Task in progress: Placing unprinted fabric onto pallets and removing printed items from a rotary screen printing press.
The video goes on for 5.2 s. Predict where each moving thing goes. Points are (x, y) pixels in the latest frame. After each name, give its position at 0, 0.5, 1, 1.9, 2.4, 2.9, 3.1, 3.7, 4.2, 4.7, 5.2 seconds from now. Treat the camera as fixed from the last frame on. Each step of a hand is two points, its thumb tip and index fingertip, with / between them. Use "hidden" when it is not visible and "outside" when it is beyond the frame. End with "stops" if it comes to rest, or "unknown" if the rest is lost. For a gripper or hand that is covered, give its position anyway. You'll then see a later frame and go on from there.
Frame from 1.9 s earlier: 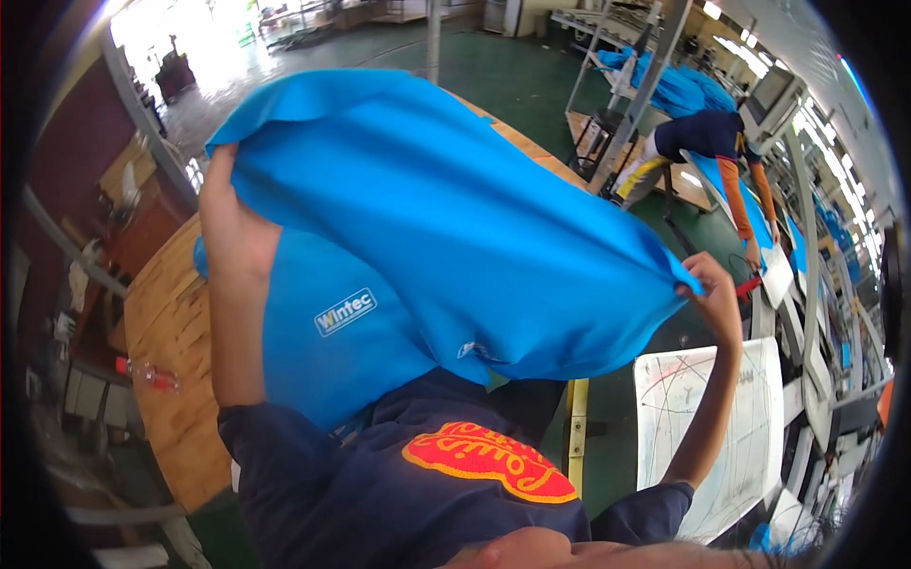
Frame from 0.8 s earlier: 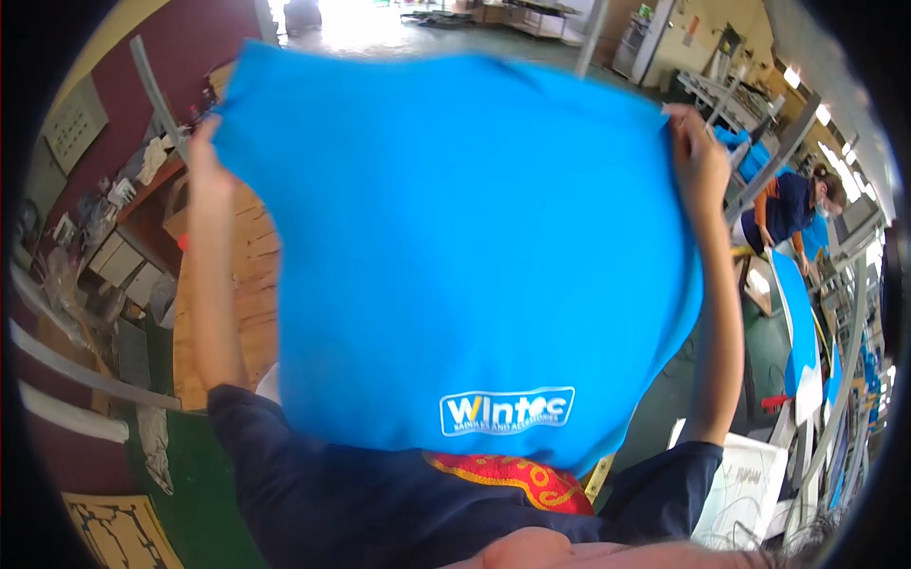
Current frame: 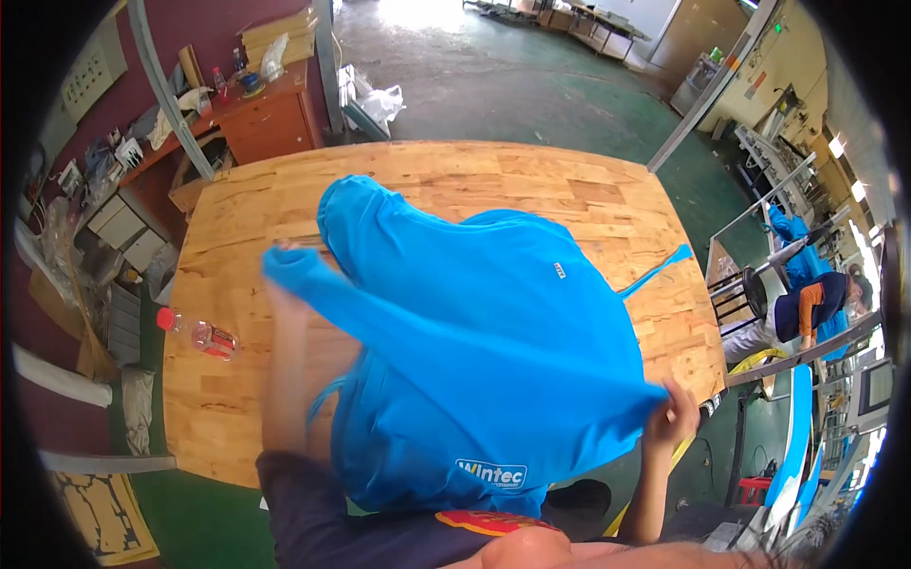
blue Wintec-printed fabric panel: (491, 398) (492, 449) (484, 328) (482, 334) (496, 339) (529, 374) (516, 389) (504, 397) (506, 403) (506, 405) (534, 397)
left hand: (274, 250)/(291, 243) (168, 210)/(177, 200) (325, 180)/(329, 187) (323, 196)/(321, 180) (390, 236)/(391, 215) (391, 454)/(383, 449) (382, 476)/(368, 472) (369, 486)/(365, 485) (373, 484)/(373, 481) (358, 486)/(359, 491) (525, 456)/(531, 445)
right hand: (672, 388)/(674, 379) (781, 428)/(800, 419) (615, 232)/(615, 230) (560, 241)/(561, 235) (615, 301)/(619, 287) (616, 449)/(622, 443) (606, 451)/(611, 448) (601, 452)/(604, 455) (602, 453)/(604, 447) (601, 461)/(602, 449) (562, 480)/(555, 482)

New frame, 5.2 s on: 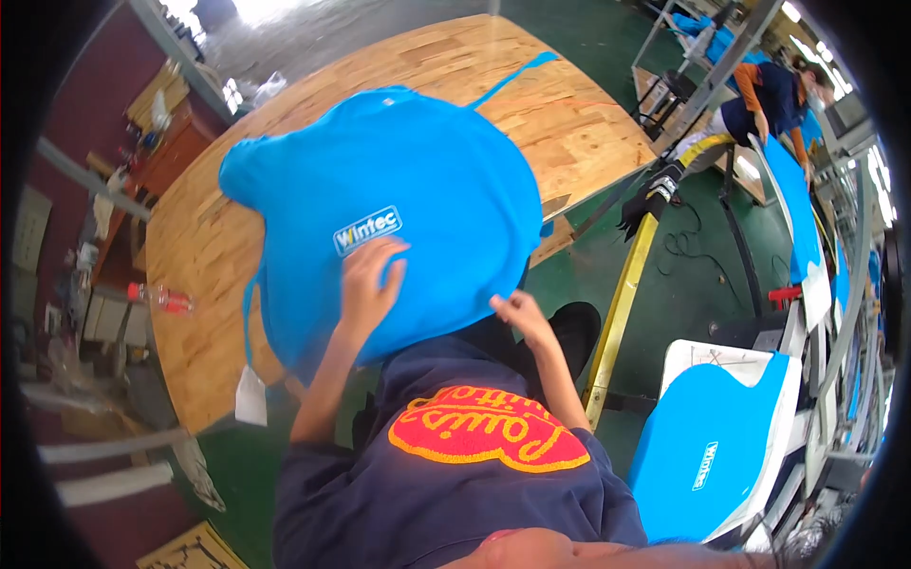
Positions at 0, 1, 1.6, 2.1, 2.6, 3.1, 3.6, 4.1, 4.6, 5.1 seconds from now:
blue Wintec-printed fabric panel: (391, 213) (509, 168) (509, 168) (509, 168) (509, 168) (509, 168) (509, 168) (509, 168) (509, 168) hidden
blue Wintec-printed fabric panel: (702, 441) (702, 441) (704, 445) (710, 447) (697, 454) (748, 300) (515, 330) (333, 351) (363, 228) (393, 219)
left hand: (401, 266)/(403, 254) (698, 290)/(701, 287) (788, 346)/(784, 351) (795, 369)/(796, 386) (731, 322)/(747, 343) outside unknown
right hand: (494, 299)/(494, 307) (732, 432)/(744, 440) unknown

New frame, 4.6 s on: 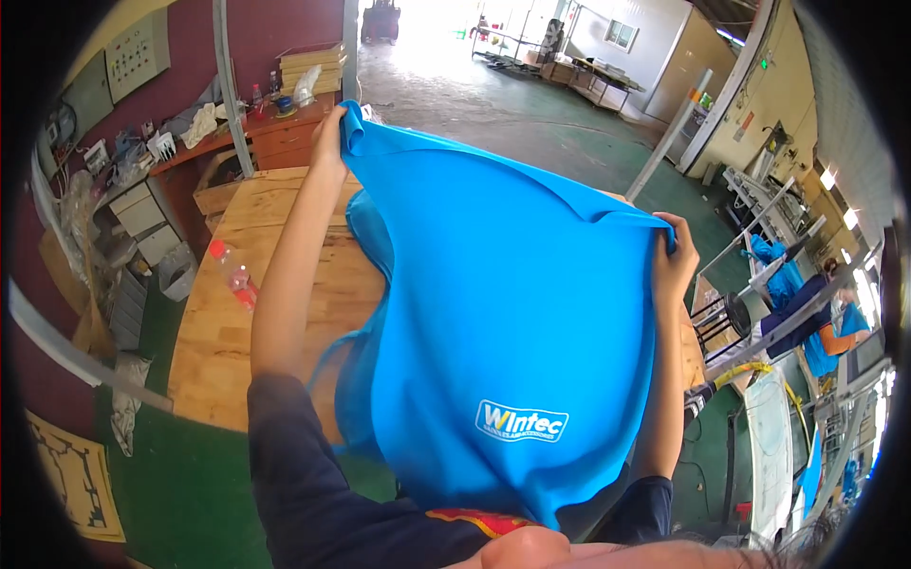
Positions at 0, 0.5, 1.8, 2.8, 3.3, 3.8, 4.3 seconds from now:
blue Wintec-printed fabric panel: (512, 313) (461, 326) (482, 335) (469, 357) (472, 347) (488, 353) (494, 353)
left hand: (343, 105)/(352, 111) (339, 209)/(335, 211) (440, 380)/(452, 362) (399, 437)/(397, 432) (380, 457)/(369, 454) (570, 302)/(575, 301) (577, 300)/(576, 299)
right hand: (665, 227)/(663, 216) (520, 255)/(527, 252) (576, 419)/(592, 406) (566, 419)/(570, 420) (569, 431)/(570, 428) (530, 451)/(525, 451) (552, 442)/(549, 445)

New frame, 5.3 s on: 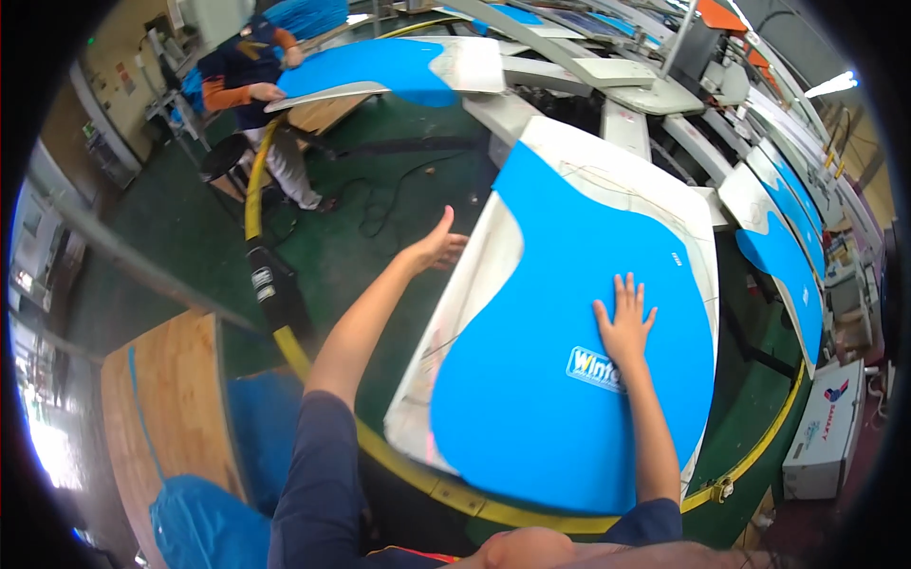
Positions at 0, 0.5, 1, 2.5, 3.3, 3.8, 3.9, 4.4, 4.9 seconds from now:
blue Wintec-printed fabric panel: (576, 341) (578, 323) (604, 470) hidden outside outside outside outside outside
left hand: (451, 207)/(472, 240) (522, 153)/(526, 159) outside/(467, 543) unknown
right hand: (599, 305)/(624, 279) (589, 295)/(613, 267) (710, 358)/(715, 345) unknown

